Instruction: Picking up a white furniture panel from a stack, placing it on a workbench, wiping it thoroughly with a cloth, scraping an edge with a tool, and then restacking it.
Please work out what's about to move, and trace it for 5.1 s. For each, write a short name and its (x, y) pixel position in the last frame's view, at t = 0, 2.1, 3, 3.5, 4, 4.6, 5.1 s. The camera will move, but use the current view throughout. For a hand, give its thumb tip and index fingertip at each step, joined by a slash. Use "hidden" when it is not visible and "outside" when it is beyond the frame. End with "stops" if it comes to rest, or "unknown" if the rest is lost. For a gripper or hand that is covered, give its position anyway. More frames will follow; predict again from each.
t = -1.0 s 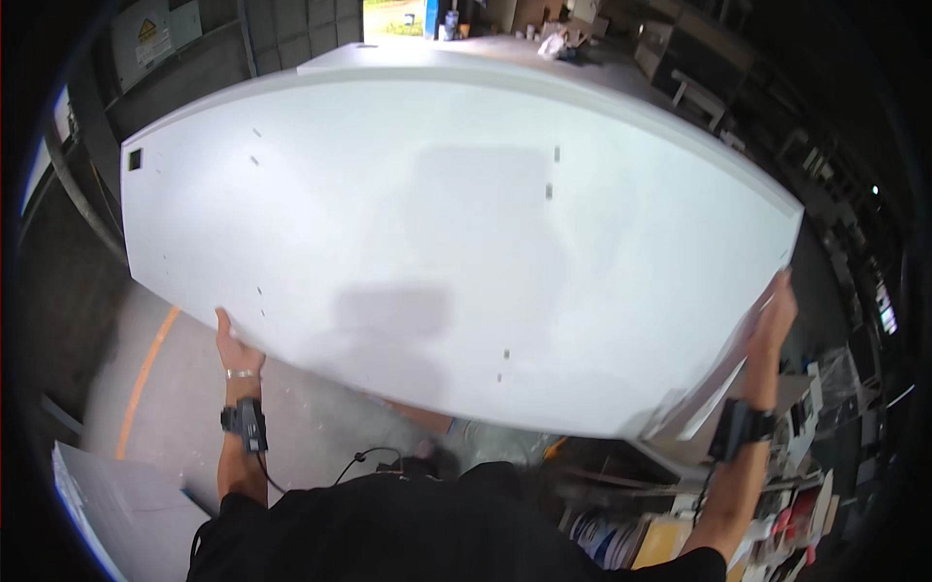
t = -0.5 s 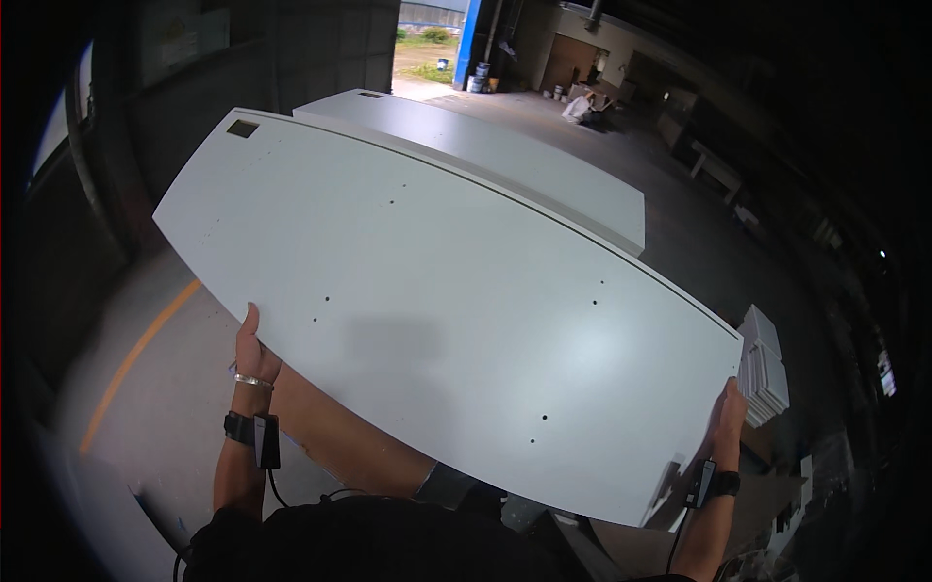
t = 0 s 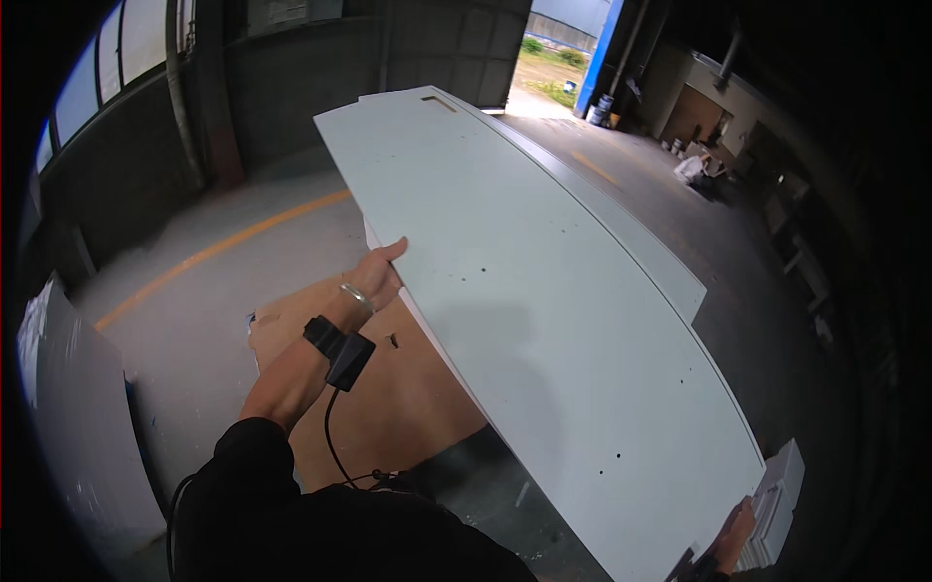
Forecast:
large white furniture panel: (524, 306) (505, 361) (570, 407) (592, 417) (428, 288) stops
left hand: (403, 234)/(417, 236) (342, 227)/(340, 227) (530, 523)/(499, 499) (575, 511)/(529, 494) (535, 505)/(518, 489) (351, 579)/(343, 569) unknown
right hand: (750, 496)/(737, 495) (644, 428)/(650, 419) (644, 408)/(638, 384) (642, 405)/(640, 382) (597, 419)/(601, 402) (441, 529)/(432, 518) (321, 517)/(315, 513)

